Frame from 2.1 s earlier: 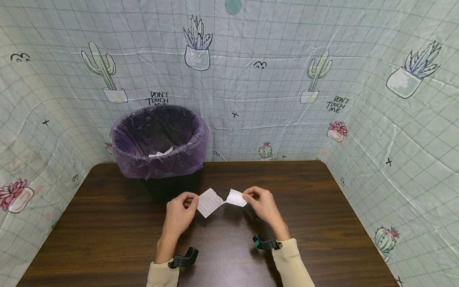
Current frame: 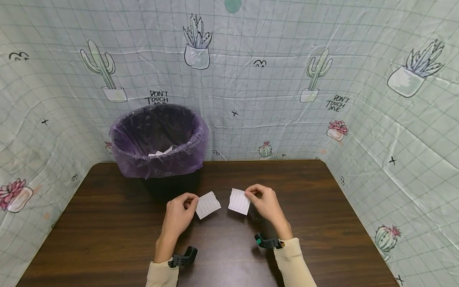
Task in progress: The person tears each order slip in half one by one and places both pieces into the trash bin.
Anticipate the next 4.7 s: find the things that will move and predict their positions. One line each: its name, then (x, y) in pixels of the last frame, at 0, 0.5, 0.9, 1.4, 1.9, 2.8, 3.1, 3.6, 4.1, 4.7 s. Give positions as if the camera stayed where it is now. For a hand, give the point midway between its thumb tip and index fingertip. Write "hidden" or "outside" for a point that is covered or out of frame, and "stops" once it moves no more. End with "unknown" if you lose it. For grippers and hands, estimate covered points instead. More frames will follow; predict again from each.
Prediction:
white lined paper slip half: (208, 205) (206, 202) (203, 198) (193, 179) (183, 158) (161, 134) (158, 133) (156, 142) hidden hidden
white lined paper slip half: (240, 202) (238, 202) (235, 196) (225, 187) (214, 175) (199, 142) (195, 134) (189, 129) (181, 125) (173, 124)
left hand: (200, 198) (196, 196) (193, 192) (183, 172) (172, 152) (150, 126) (149, 126) (151, 132) (151, 135) (149, 142)
right hand: (247, 192) (245, 191) (242, 186) (232, 177) (223, 164) (210, 131) (206, 123) (199, 119) (190, 114) (181, 113)

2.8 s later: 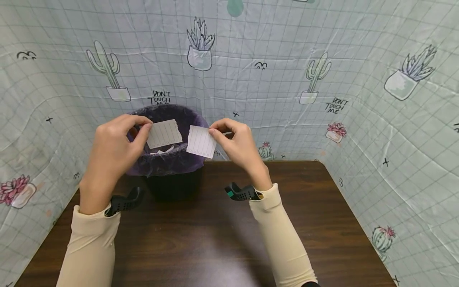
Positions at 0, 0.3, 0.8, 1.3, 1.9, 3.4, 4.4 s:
white lined paper slip half: (202, 142) (198, 134) (192, 129) (184, 124) (176, 123) hidden hidden
left hand: (154, 126) (153, 125) (154, 131) (155, 134) (152, 141) (161, 148) (188, 170)
right hand: (212, 131) (209, 123) (202, 119) (193, 114) (184, 113) (185, 122) (209, 149)

